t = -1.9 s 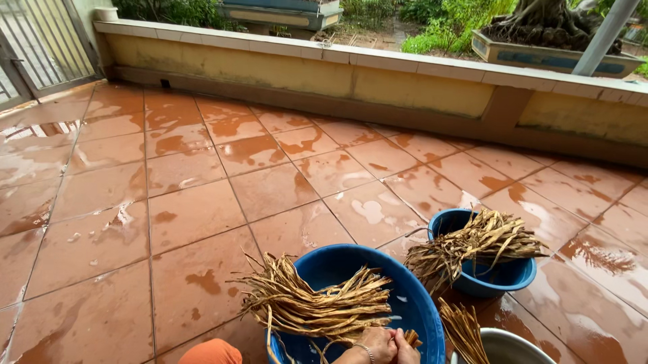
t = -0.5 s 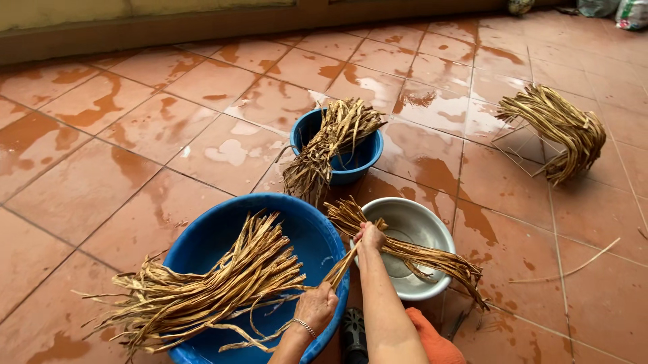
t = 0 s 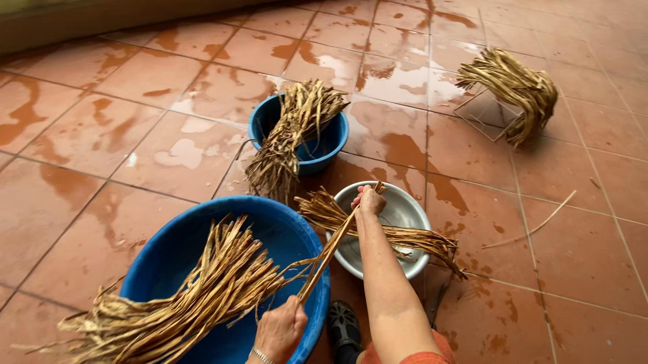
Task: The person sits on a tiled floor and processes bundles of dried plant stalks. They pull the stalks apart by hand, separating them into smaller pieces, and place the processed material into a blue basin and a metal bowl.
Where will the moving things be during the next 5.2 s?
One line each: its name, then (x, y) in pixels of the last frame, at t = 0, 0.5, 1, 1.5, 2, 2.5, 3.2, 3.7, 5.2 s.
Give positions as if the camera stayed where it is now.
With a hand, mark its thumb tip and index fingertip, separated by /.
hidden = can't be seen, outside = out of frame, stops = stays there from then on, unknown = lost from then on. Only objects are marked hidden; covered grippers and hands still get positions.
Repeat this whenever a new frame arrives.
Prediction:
handful of wet dried plant stalks: (330, 248) (356, 234) (338, 250) (280, 299) (290, 293) (275, 303) (290, 283) (329, 255) (308, 258)
left hand: (296, 306)/(297, 315) (274, 332)/(275, 332) (241, 335)/(241, 334) (248, 360)/(244, 340) (233, 293)/(225, 289) (256, 323)/(253, 317) (281, 282)/(280, 285) (321, 281)/(316, 282) (229, 340)/(229, 343)
right hand: (365, 189)/(362, 190) (410, 184)/(406, 184) (408, 180)/(401, 185) (286, 262)/(288, 259) (283, 270)/(282, 269) (266, 272)/(261, 278) (279, 268)/(272, 276) (355, 206)/(349, 211) (342, 196)/(337, 204)

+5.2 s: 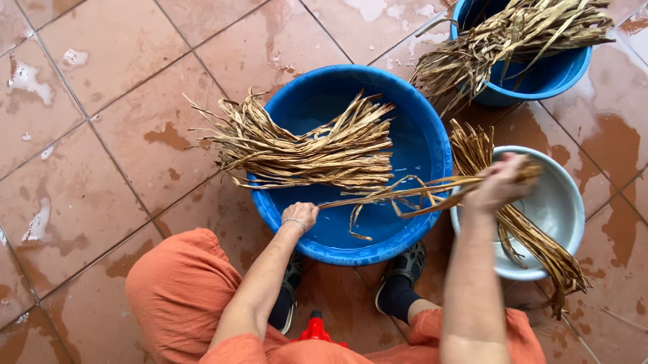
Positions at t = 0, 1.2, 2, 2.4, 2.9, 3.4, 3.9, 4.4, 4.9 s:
handful of wet dried plant stalks: (430, 191) (380, 209) (450, 200) (481, 190) (409, 190) (390, 207) (398, 202) (401, 208) (417, 200)
left hand: (318, 206)/(315, 208) (362, 219)/(364, 209) (447, 196)/(438, 200) (398, 217)/(393, 220) (323, 209)/(325, 203) (337, 167)/(338, 162) (375, 208)/(373, 205) (400, 180)/(403, 170) (415, 199)/(406, 200)
right hand: (524, 157)/(509, 162) (394, 176)/(387, 175) (490, 172)/(471, 173) (592, 158)/(581, 155) (451, 165)/(446, 165) (365, 195)/(364, 199) (415, 172)/(412, 172) (407, 177)/(400, 171) (433, 169)/(427, 172)

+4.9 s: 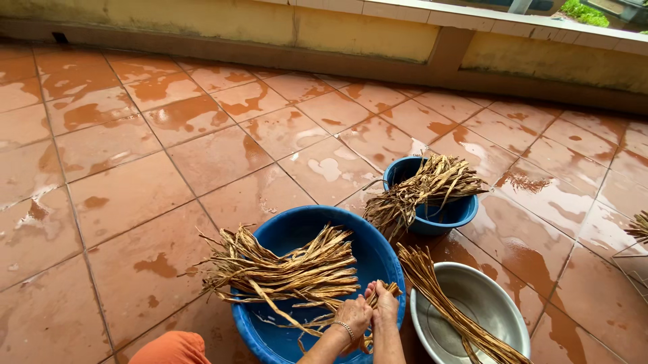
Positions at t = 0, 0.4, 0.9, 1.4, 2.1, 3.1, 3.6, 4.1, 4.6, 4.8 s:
handful of wet dried plant stalks: (371, 308) (390, 306) (435, 286) (382, 290) (348, 319) (341, 314) (343, 308) (350, 297) (342, 292) (351, 296)
left hand: (368, 307)/(361, 309) (353, 321)/(349, 322) (345, 320)/(341, 322) (304, 318)/(299, 318) (305, 317)/(300, 317) (297, 290)/(298, 284) (318, 306)/(318, 309) (337, 286)/(340, 280) (337, 283)/(335, 285) (343, 290)/(341, 297)
right hand: (380, 278)/(375, 282) (424, 279)/(423, 278) (506, 263)/(506, 264) (427, 253)/(421, 258) (344, 291)/(340, 303) (331, 301)/(332, 301) (355, 280)/(349, 276) (344, 277)/(345, 273) (343, 271)/(336, 272) (354, 273)/(350, 274)

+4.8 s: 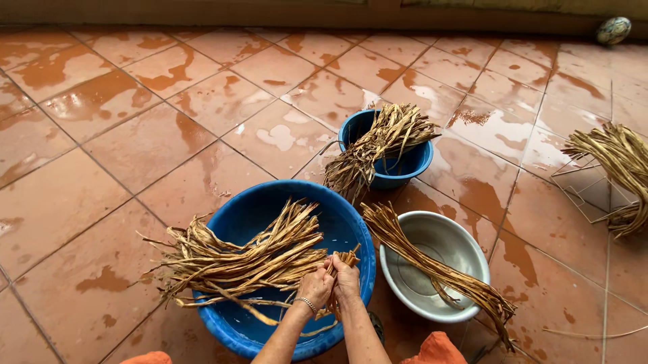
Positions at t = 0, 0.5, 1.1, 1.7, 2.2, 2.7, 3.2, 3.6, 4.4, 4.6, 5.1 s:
handful of wet dried plant stalks: (336, 278) (372, 262) (350, 259) (322, 281) (336, 266) (338, 268) (346, 263) (382, 259) (343, 269) (336, 281) (333, 271)
left hand: (327, 274)/(326, 280) (339, 299)/(335, 303) (284, 310)/(283, 300) (290, 264)/(287, 260) (311, 265)/(312, 269) (335, 242)/(333, 246) (337, 272)/(333, 277) (324, 299)/(320, 303) (295, 307)/(295, 305) (296, 282)/(292, 272) (310, 274)/(315, 273)
right hand: (335, 253)/(332, 256) (405, 230)/(406, 231) (378, 223)/(371, 229) (309, 285)/(316, 278) (340, 243)/(335, 242) (338, 236)/(326, 233) (362, 238)/(359, 241) (421, 218)/(420, 221) (329, 250)/(332, 251) (305, 289)/(307, 287) (324, 253)/(322, 251)

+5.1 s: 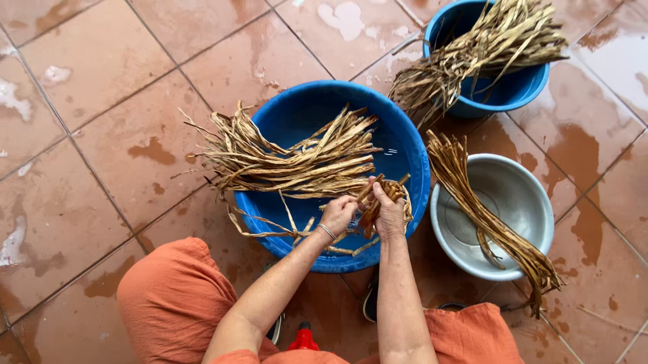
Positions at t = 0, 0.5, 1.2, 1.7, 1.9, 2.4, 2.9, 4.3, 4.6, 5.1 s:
handful of wet dried plant stalks: (380, 207) (404, 212) (453, 202) (486, 189) (473, 193) (397, 203) (388, 206) (423, 200) (454, 197) (427, 202)
left hand: (355, 203)/(359, 203) (405, 188)/(400, 186) (381, 222)/(377, 223) (343, 230)/(342, 230) (333, 233)/(332, 231) (323, 211)/(328, 202) (337, 199)/(336, 199) (397, 216)/(392, 217) (355, 229)/(352, 231) (312, 224)/(316, 215)
right hand: (377, 187)/(374, 183) (415, 180)/(406, 179) (539, 156)/(533, 157) (639, 155)/(630, 155) (609, 162)/(600, 161) (355, 205)/(357, 203) (366, 195)/(368, 193) (476, 166)/(469, 173) (545, 155)/(538, 159) (468, 164)/(464, 171)

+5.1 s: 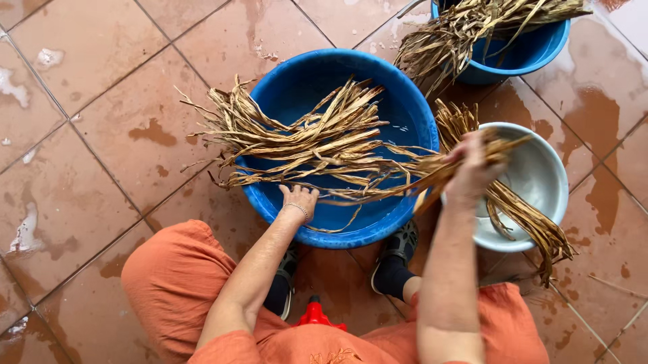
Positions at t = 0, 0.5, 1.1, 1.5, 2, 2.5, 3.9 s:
handful of wet dried plant stalks: (430, 174) (395, 188) (400, 180) (412, 185) (424, 186) (454, 178) (379, 186)
left hand: (314, 200)/(318, 191) (339, 192)/(341, 187) (393, 164)/(396, 160) (412, 182)/(404, 176) (394, 198)/(390, 197) (358, 204)/(357, 202) (325, 198)/(319, 186)
right hand: (475, 133)/(469, 140) (365, 183)/(365, 184) (402, 161)/(395, 149) (428, 163)/(420, 161) (475, 152)/(469, 159) (553, 140)/(551, 145) (331, 187)/(335, 183)

